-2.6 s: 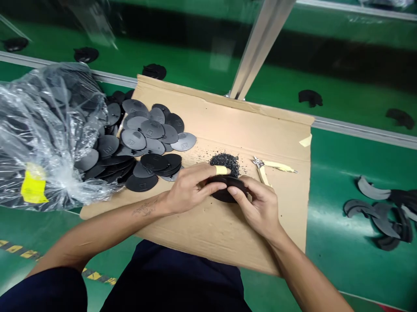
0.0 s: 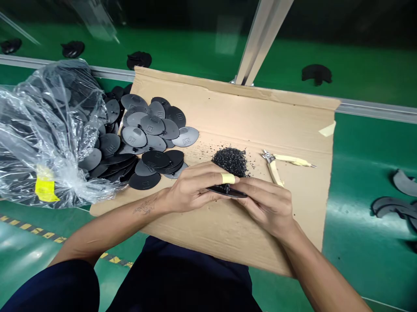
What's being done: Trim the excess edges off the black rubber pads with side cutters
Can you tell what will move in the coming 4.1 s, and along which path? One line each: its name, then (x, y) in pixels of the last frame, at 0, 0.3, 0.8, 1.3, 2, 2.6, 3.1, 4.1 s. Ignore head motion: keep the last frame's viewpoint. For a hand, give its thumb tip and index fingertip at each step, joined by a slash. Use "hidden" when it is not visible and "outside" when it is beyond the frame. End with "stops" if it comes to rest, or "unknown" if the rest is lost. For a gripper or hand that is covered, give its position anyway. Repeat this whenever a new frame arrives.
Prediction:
side cutters with pale yellow handles: (276, 161) (276, 161) (260, 181) (252, 189) (253, 187) (253, 189) (268, 204) (257, 188)
stack of black rubber pads: (228, 191) (219, 178) (219, 178) (221, 186) (222, 182) (225, 185) (230, 183) (236, 192)
left hand: (230, 194)/(241, 182) (231, 184)/(229, 171) (231, 184)/(231, 172) (233, 192)/(234, 182) (231, 188)/(235, 172) (232, 190)/(231, 180) (218, 174)/(230, 174) (218, 181)/(240, 178)
right hand: (232, 193)/(224, 184) (258, 178)/(272, 147) (256, 184)/(248, 171) (240, 191)/(240, 177) (242, 188)/(239, 177) (241, 188)/(240, 179) (246, 193)/(246, 187) (251, 183)/(243, 172)

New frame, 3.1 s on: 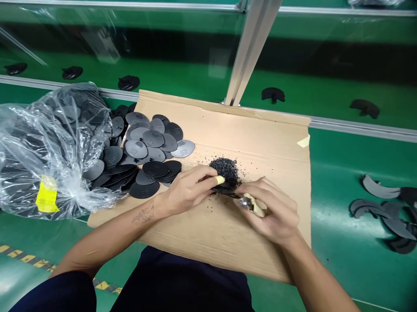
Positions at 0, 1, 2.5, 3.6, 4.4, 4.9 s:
side cutters with pale yellow handles: (254, 205) (246, 193) (248, 177) (264, 171) stops
stack of black rubber pads: (223, 189) (227, 195) (214, 172) (226, 186) (233, 186) (183, 84)
left hand: (211, 181)/(223, 181) (211, 187)/(230, 183) (216, 174)/(210, 173) (211, 183)/(223, 172) (226, 188)/(230, 184) (183, 77)/(188, 73)
right hand: (236, 197)/(235, 191) (240, 188)/(234, 179) (242, 177)/(243, 168) (256, 185)/(245, 191) (262, 184)/(248, 188) (254, 179)/(244, 172)

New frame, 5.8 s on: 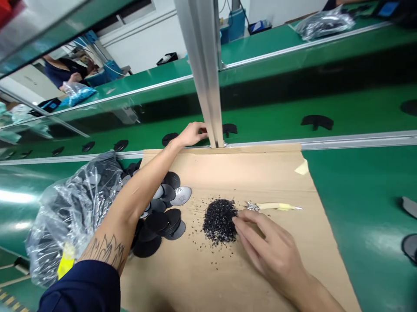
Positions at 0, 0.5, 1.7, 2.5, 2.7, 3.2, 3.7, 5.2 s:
stack of curved black rubber pads: (229, 129) hidden (238, 201) (232, 224) (234, 226) (231, 223) (228, 240) (229, 248)
black oval rubber pad: (181, 196) (181, 196) (210, 218) (218, 243) (220, 244) (219, 243) hidden hidden
left hand: (208, 134)/(209, 133) (203, 130)/(204, 131) (205, 218)/(202, 208) (211, 228)/(207, 230) (211, 229)/(210, 227) (211, 240)/(211, 214) (215, 257)/(219, 242) (216, 266)/(214, 249)
right hand: (245, 226)/(237, 222) (249, 224)/(239, 221) (227, 236)/(231, 225) (215, 236)/(224, 238) (216, 236)/(226, 240) (221, 237)/(226, 238) (223, 248)/(214, 249) (220, 255)/(209, 254)

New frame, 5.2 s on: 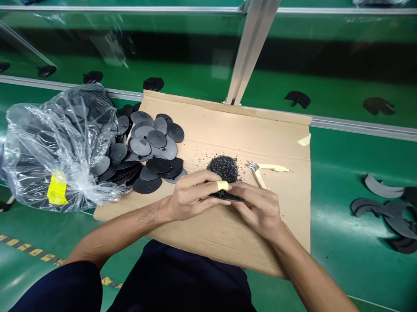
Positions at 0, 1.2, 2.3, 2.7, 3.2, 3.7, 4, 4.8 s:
side cutters with pale yellow handles: (259, 170) (244, 187) (244, 186) (249, 186) (264, 191) (247, 184) (246, 186) (243, 185)
stack of curved black rubber pads: (227, 196) (218, 182) (219, 184) (218, 182) (224, 180) (224, 182) (225, 186) (227, 190)
left hand: (229, 199)/(231, 187) (226, 187)/(226, 177) (226, 189)/(229, 178) (222, 181)/(217, 172) (210, 174)/(224, 172) (212, 178)/(226, 176) (212, 180)/(227, 177) (213, 181)/(229, 178)
right hand: (230, 194)/(221, 192) (236, 191)/(235, 173) (238, 187)/(237, 174) (237, 186)/(239, 175) (248, 184)/(245, 173) (243, 181)/(239, 170) (241, 183)/(237, 172) (244, 179)/(237, 173)

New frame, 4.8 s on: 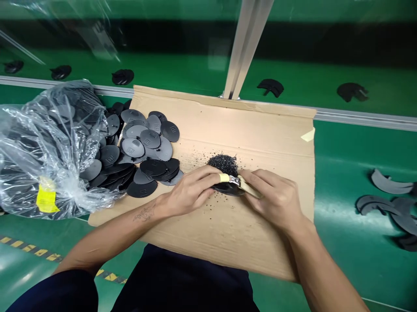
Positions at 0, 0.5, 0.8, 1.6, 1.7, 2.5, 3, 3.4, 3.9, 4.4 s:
side cutters with pale yellow handles: (244, 185) (260, 165) (263, 164) stops
stack of curved black rubber pads: (227, 188) (218, 172) (226, 184) (219, 180) (206, 140) (191, 84) (168, 80) stops
stack of curved black rubber pads: (270, 87) (270, 87) (270, 87) (270, 87) (270, 87) (270, 87) (314, 85) hidden (245, 176) (230, 202)
black oval rubber pad: (170, 131) (170, 131) (170, 131) (170, 131) (170, 131) (170, 131) (170, 131) (170, 131) (175, 130) (223, 182)
left hand: (212, 183)/(228, 179) (213, 170)/(208, 173) (224, 184)/(221, 183) (226, 178)/(219, 178) (215, 139)/(212, 140) (234, 101)/(224, 107) (291, 87)/(288, 81) (243, 183)/(247, 180) (174, 130)/(169, 114) (224, 173)/(229, 159)
right hand: (245, 179)/(237, 173) (248, 168)/(255, 156) (232, 192)/(234, 169) (241, 187)/(233, 179) (237, 184)/(233, 175) (233, 185)/(234, 188) (246, 180)/(241, 178) (250, 178)/(247, 162) (245, 164)/(260, 155) (234, 184)/(237, 176)

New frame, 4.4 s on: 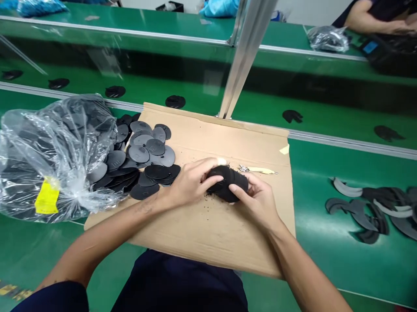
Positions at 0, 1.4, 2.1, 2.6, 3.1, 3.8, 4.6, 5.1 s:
stack of curved black rubber pads: (232, 180) (225, 184) (222, 195) (220, 194) (221, 196) (220, 197) (222, 197) (212, 180)
black oval rubber pad: (220, 184) (222, 192) hidden hidden hidden hidden hidden hidden
left hand: (221, 175)/(225, 164) (223, 183)/(222, 164) (226, 198)/(228, 182) (225, 198)/(224, 187) (224, 195)/(224, 190) (222, 195)/(226, 189) (227, 201)/(231, 187) (219, 184)/(219, 174)
right hand: (230, 183)/(231, 179) (224, 185)/(225, 185) (224, 192)/(222, 193) (224, 193)/(216, 191) (225, 193)/(216, 190) (226, 195)/(216, 189) (225, 195)/(216, 192) (246, 177)/(250, 166)

